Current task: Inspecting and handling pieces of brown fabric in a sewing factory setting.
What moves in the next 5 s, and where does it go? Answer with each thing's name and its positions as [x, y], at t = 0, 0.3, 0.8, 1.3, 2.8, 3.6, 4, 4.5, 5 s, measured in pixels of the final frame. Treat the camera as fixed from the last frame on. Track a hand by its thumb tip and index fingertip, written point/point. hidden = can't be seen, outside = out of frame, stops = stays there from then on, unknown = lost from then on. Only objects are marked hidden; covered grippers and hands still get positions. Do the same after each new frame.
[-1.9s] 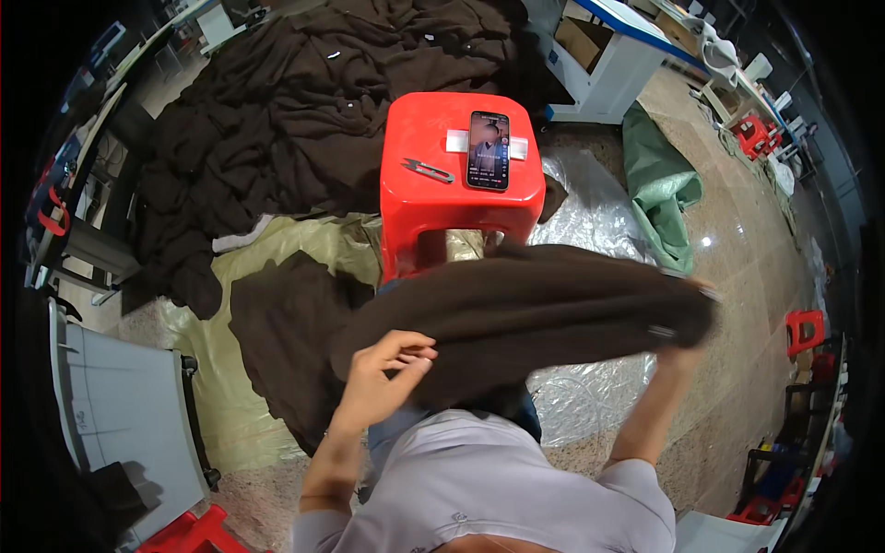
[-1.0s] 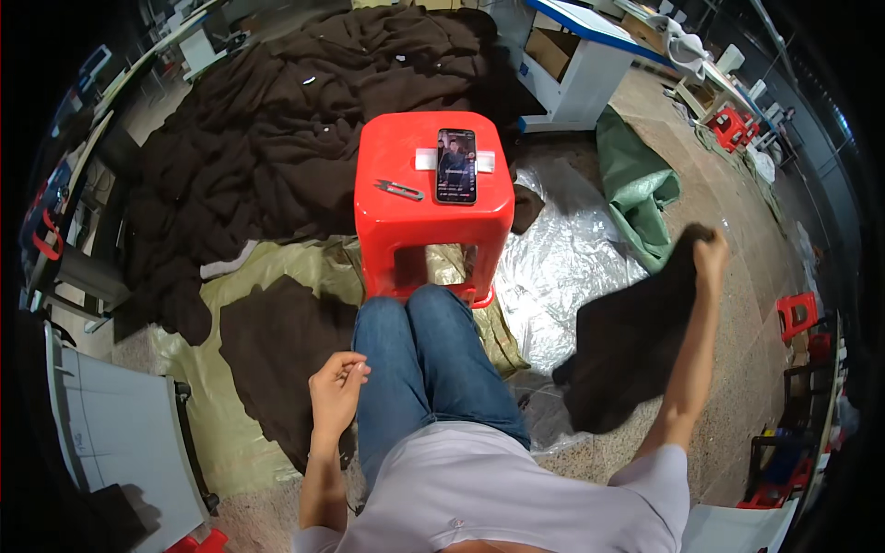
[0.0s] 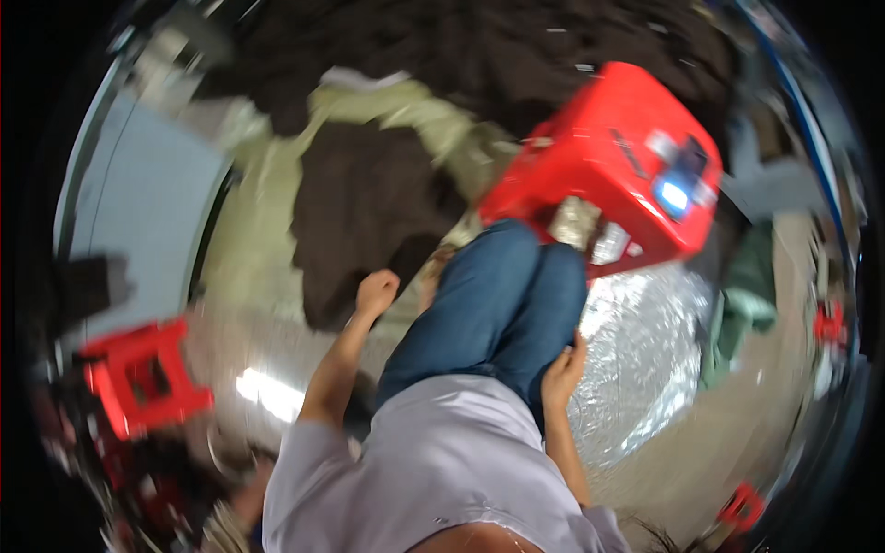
brown knit fabric piece: [366, 210] [366, 210] [356, 218] [327, 221] [505, 341] [506, 341] [537, 344] [580, 360] [553, 348]
left hand: [391, 283]/[394, 285] [361, 312]/[341, 304] [352, 313]/[333, 320] [334, 252]/[339, 242] [402, 280]/[397, 272] [391, 283]/[393, 275] [381, 246]/[380, 234] [548, 339]/[563, 337] [494, 285]/[501, 277]
right hand: [568, 349]/[577, 330] [569, 347]/[578, 326] [579, 347]/[587, 327] [433, 310]/[443, 273] [570, 339]/[572, 324] [572, 320]/[575, 311] [667, 339]/[673, 336] [566, 412]/[573, 402] [479, 397]/[473, 384]

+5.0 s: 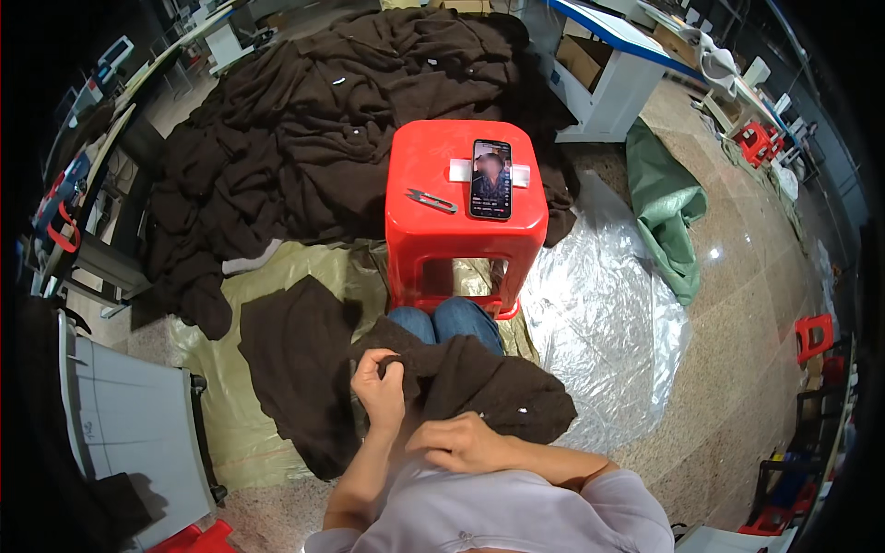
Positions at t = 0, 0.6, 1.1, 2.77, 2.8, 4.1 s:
left hand: [400, 365]/[398, 357] [418, 387]/[418, 377] [416, 390]/[413, 382] [420, 384]/[423, 375] [419, 382]/[422, 372] [427, 387]/[423, 378]
right hand: [430, 452]/[416, 445] [433, 405]/[429, 396] [434, 394]/[431, 380] [429, 392]/[432, 388] [429, 391]/[432, 387] [447, 394]/[443, 385]

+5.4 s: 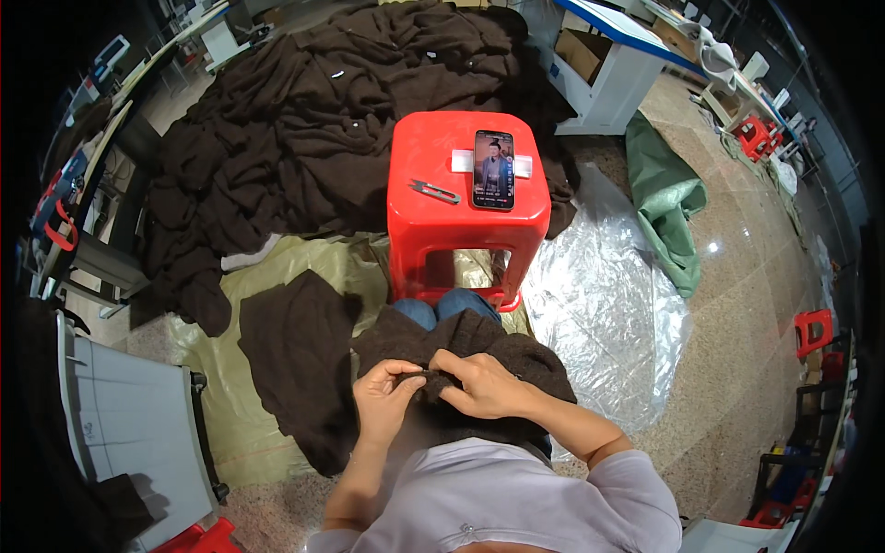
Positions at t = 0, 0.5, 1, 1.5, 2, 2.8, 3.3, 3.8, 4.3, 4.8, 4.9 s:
brown knit fabric piece: [470, 371] [459, 368] [446, 382] [462, 373] [470, 379] [451, 383] [470, 377] [464, 376] stops
left hand: [423, 379]/[416, 369] [418, 369]/[418, 367] [385, 375]/[387, 364] [400, 356]/[395, 351] [449, 374]/[444, 367] [426, 357]/[427, 349] [423, 351]/[423, 342] [376, 336]/[381, 329] [389, 333]/[399, 332] [429, 343]/[429, 335] [433, 352]/[428, 340]
right hand: [445, 390]/[443, 374] [437, 382]/[452, 379] [501, 340]/[494, 324] [534, 337]/[527, 316] [463, 362]/[465, 361] [448, 352]/[451, 346] [437, 359]/[448, 362] [496, 349]/[492, 330] [536, 329]/[533, 316] [452, 354]/[447, 349] [456, 357]/[447, 348]

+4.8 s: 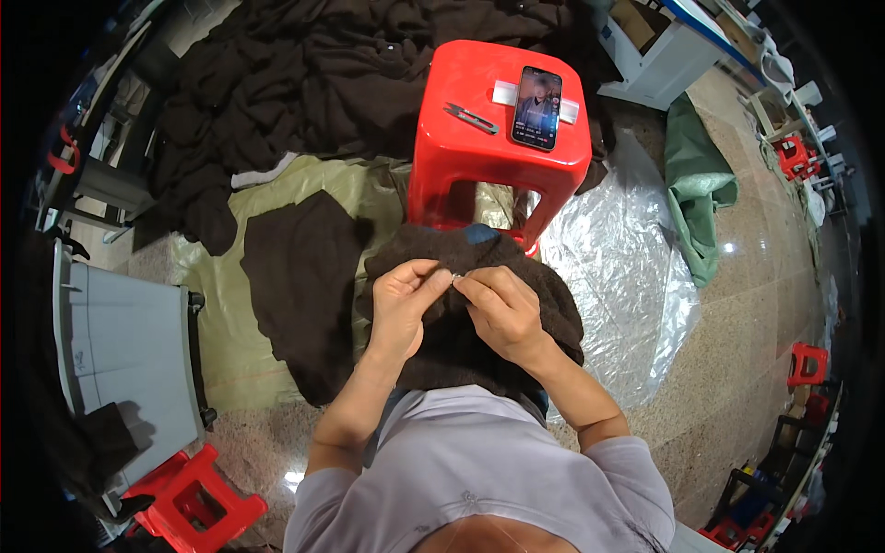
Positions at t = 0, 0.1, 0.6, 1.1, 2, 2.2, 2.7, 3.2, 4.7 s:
brown knit fabric piece: [467, 318] [471, 320] [484, 313] [470, 321] [483, 313] [471, 321] [477, 317] [487, 310] [476, 311]
left hand: [446, 278]/[446, 268] [448, 288]/[444, 274] [433, 303]/[434, 297] [422, 306]/[426, 291] [432, 297]/[436, 284] [401, 293]/[403, 290] [405, 284]/[409, 279] [446, 306]/[446, 293] [434, 304]/[433, 303]
right hand: [469, 292]/[465, 285] [473, 297]/[465, 285] [454, 322]/[458, 312] [498, 289]/[497, 277] [445, 320]/[455, 314] [487, 315]/[483, 293] [541, 296]/[536, 278] [468, 314]/[464, 305] [460, 320]/[461, 309]

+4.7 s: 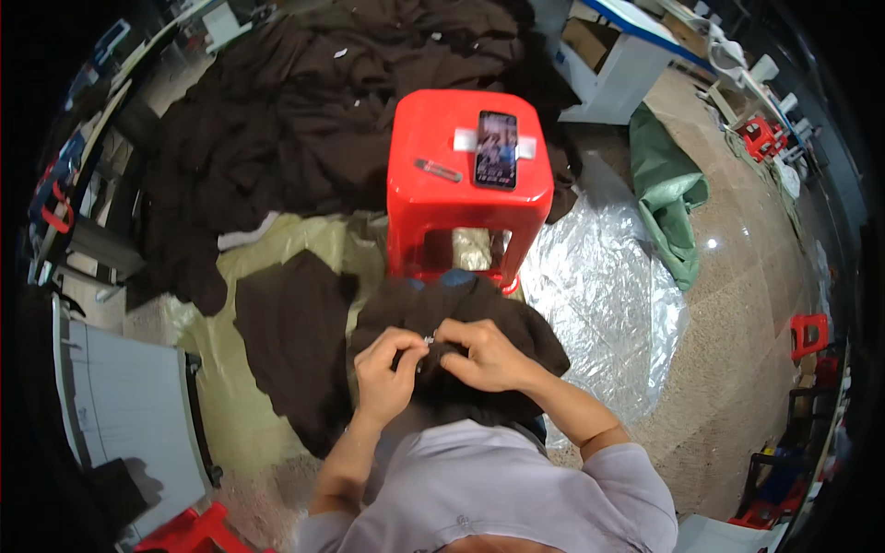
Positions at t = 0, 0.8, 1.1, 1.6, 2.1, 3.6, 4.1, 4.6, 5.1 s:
brown knit fabric piece: [459, 346] [446, 339] [458, 345] [556, 332] [733, 384] hidden hidden hidden hidden
brown knit fabric piece: [293, 340] [293, 340] [293, 340] [293, 340] [293, 340] [290, 343] [290, 345] [256, 364] [475, 382]
left hand: [419, 343]/[418, 343] [426, 351]/[417, 337] [407, 355]/[410, 346] [414, 350]/[418, 338] [408, 337]/[412, 328] [343, 410]/[336, 408] [330, 402]/[335, 410] [216, 390]/[194, 367] [302, 334]/[270, 291]
right hand: [446, 356]/[445, 345] [445, 353]/[436, 342] [437, 364]/[423, 316] [743, 340]/[745, 309] [819, 393]/[825, 378] [524, 330]/[521, 314] [513, 333]/[507, 314] [292, 382]/[281, 337] [634, 331]/[610, 277]

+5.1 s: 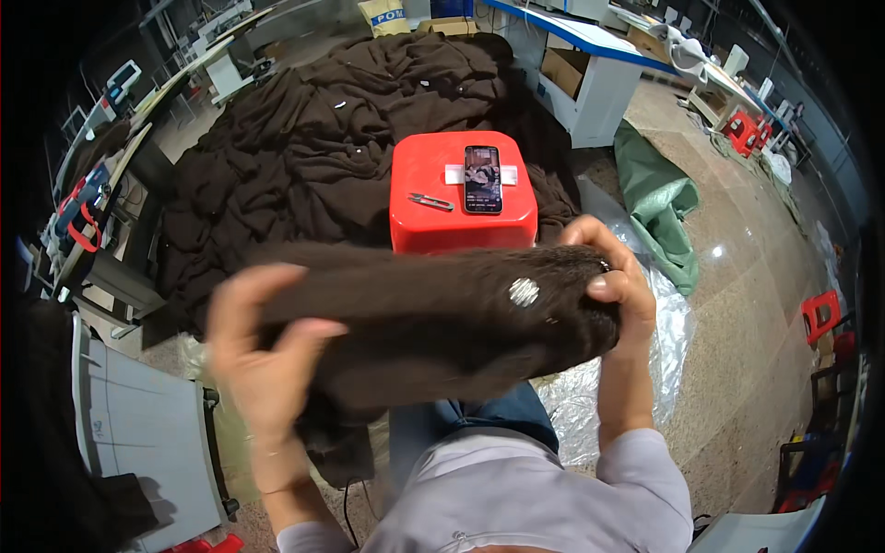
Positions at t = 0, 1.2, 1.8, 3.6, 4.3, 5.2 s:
brown knit fabric piece: [436, 321] [442, 366] [441, 368] [456, 330] stops
left hand: [312, 323]/[287, 289] [337, 405]/[334, 394] [309, 405]/[307, 398] [406, 357]/[405, 349] [416, 371]/[413, 363] [413, 367]/[412, 358]
right hand: [585, 290]/[559, 254] [501, 332]/[503, 327] [518, 353]/[517, 343] [429, 379]/[422, 361] [434, 374]/[433, 361] [434, 367]/[438, 359]

